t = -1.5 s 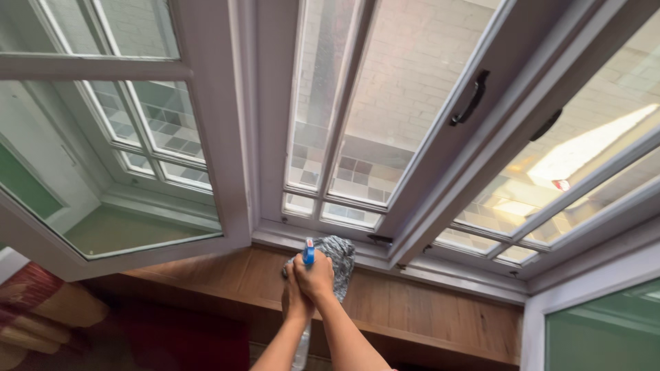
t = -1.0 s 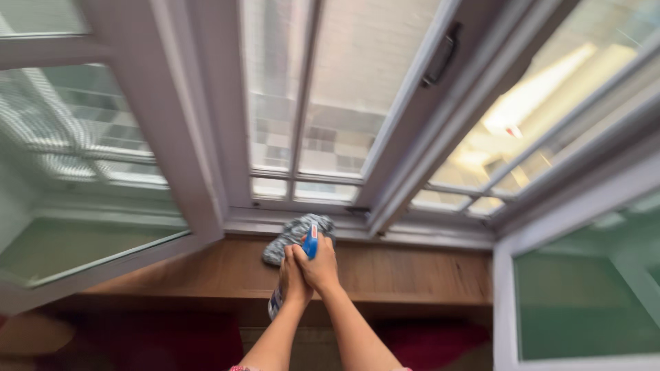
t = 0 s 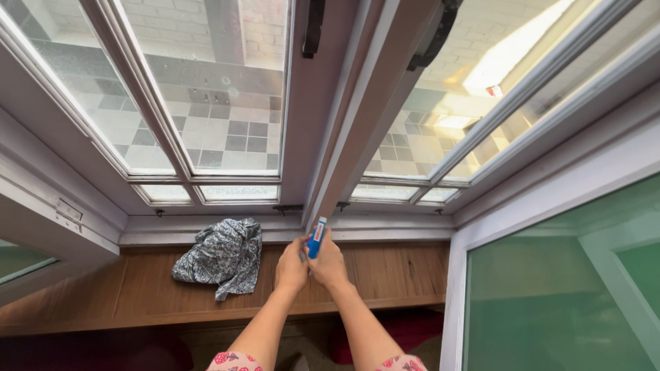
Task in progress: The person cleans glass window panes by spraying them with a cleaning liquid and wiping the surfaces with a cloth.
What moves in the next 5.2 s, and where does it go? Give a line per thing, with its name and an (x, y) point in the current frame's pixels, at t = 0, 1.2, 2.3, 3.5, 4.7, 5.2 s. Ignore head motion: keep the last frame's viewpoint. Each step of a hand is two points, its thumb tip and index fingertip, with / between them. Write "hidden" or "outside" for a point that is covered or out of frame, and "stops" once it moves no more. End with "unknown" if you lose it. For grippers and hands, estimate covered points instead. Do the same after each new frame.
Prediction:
clear spray bottle with blue trigger: (312, 246) (318, 252) (333, 251) (330, 240) stops
grey patterned cloth: (221, 257) (221, 257) (221, 257) (211, 252) (159, 251) (156, 215)
left hand: (311, 252)/(307, 236) (319, 260)/(309, 245) (313, 265)/(310, 261) (147, 256)/(148, 255) (147, 218)/(155, 228) (142, 180)/(160, 190)
right hand: (304, 247)/(319, 228) (318, 246)/(318, 231) (332, 246)/(342, 235) (215, 237)/(226, 219) (166, 227)/(200, 214) (121, 199)/(139, 169)

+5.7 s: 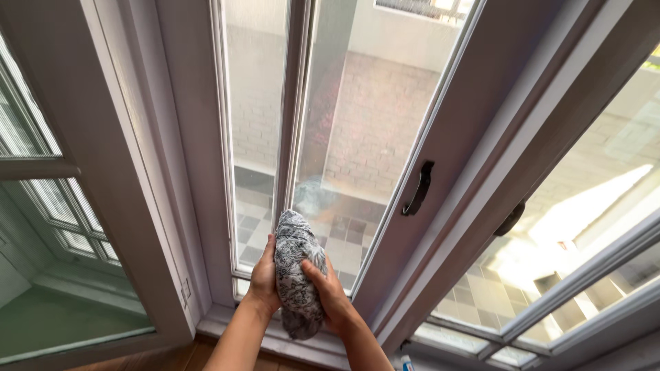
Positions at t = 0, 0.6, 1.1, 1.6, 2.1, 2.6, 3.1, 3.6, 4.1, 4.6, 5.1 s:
grey patterned cloth: (298, 274) (329, 205) (351, 108) outside outside outside outside outside outside outside outside
left hand: (271, 236)/(303, 237) (284, 178)/(294, 181) (331, 91)/(355, 97) outside outside outside outside outside outside outside outside
right hand: (308, 263)/(308, 249) (355, 182)/(353, 174) (334, 135)/(343, 96) outside outside outside outside outside outside outside outside

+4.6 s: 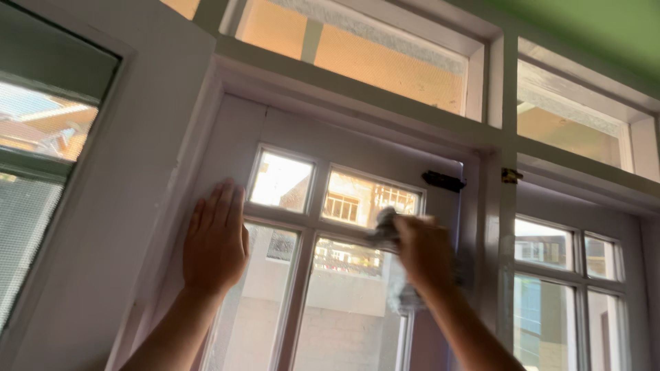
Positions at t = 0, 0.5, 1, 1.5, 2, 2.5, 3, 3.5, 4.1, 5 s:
grey patterned cloth: (400, 253) (344, 208) (401, 240) (388, 257) (365, 230) (438, 273) (304, 237) (297, 236) (287, 232) (285, 319)
left hand: (238, 219)/(236, 187) (235, 218)/(232, 187) (233, 219)/(230, 187) (235, 221)/(233, 190) (236, 221)/(232, 187) (241, 227)/(241, 194) (244, 227)/(242, 193) (240, 232)/(237, 195) (242, 233)/(239, 199) (270, 241)/(254, 249)
right hand: (399, 236)/(398, 228) (326, 207)/(335, 188) (389, 214)/(410, 203) (390, 235)/(388, 226) (345, 204)/(352, 187) (423, 242)/(421, 229) (279, 208)/(274, 195) (266, 190)/(268, 179) (273, 185)/(278, 175) (322, 232)/(307, 233)

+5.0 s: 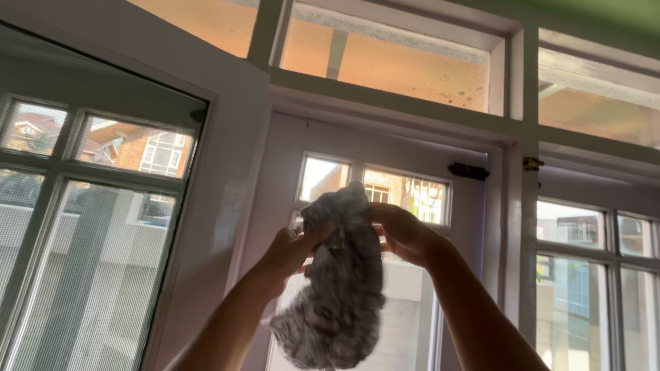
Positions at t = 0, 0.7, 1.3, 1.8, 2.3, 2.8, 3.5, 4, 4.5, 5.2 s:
grey patterned cloth: (335, 278) (303, 329) (355, 278) (330, 246) (318, 207) (340, 230) (331, 233) (322, 236) (342, 224) (359, 236)
left hand: (320, 220)/(306, 228) (327, 223)/(334, 249) (268, 220)/(280, 230) (286, 200)/(283, 204) (274, 208)/(275, 197) (278, 205)/(275, 190) (295, 214)/(289, 189) (297, 215)/(292, 191) (303, 218)/(297, 191) (293, 215)/(287, 194)
right hand: (359, 212)/(347, 214) (333, 351)/(327, 318) (386, 233)/(372, 239) (334, 210)/(346, 198) (310, 174)/(301, 156) (341, 188)/(339, 188) (335, 174)/(338, 165) (310, 196)/(310, 192) (332, 173)/(329, 167) (354, 194)/(339, 189)

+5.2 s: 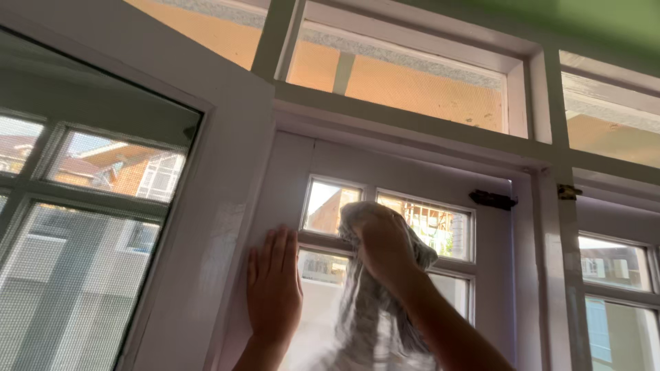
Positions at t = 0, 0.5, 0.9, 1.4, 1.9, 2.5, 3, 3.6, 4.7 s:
grey patterned cloth: (376, 289) (339, 268) (358, 288) (321, 295) (333, 296) (373, 281) (367, 283) (324, 300) (404, 263)
left hand: (295, 259)/(290, 233) (294, 261)/(290, 230) (291, 262)/(293, 230) (302, 265)/(293, 231) (296, 271)/(293, 237) (296, 272)/(300, 236) (270, 263)/(278, 229) (294, 267)/(289, 236) (312, 264)/(310, 228)
right hand: (370, 234)/(352, 227) (319, 223)/(320, 203) (354, 237)/(357, 228) (326, 209)/(324, 204) (324, 231)/(321, 226) (354, 211)/(347, 206) (354, 212)/(350, 207) (304, 221)/(306, 219) (363, 212)/(359, 206)

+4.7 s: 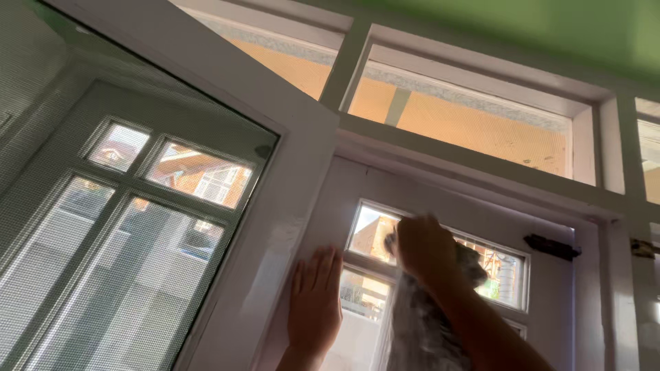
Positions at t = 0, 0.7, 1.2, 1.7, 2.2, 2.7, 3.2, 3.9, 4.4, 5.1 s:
grey patterned cloth: (428, 304) (388, 323) (360, 317) (357, 317) (441, 362) outside (363, 341) (457, 349) (389, 318) outside
left hand: (333, 288)/(335, 252) (317, 286)/(321, 253) (319, 294)/(318, 257) (317, 286)/(321, 252) (308, 277)/(309, 251) (362, 284)/(371, 258) (368, 270)/(368, 254) (353, 266)/(356, 274) (364, 266)/(366, 270) (353, 256)/(354, 264)
right hand: (391, 244)/(388, 237) (376, 272)/(383, 264) (384, 243)/(376, 236) (350, 249)/(349, 238) (440, 278)/(433, 266) (454, 306)/(436, 286) (378, 267)/(379, 264) (470, 273)/(473, 269) (401, 240)/(405, 230) (477, 298)/(483, 283)

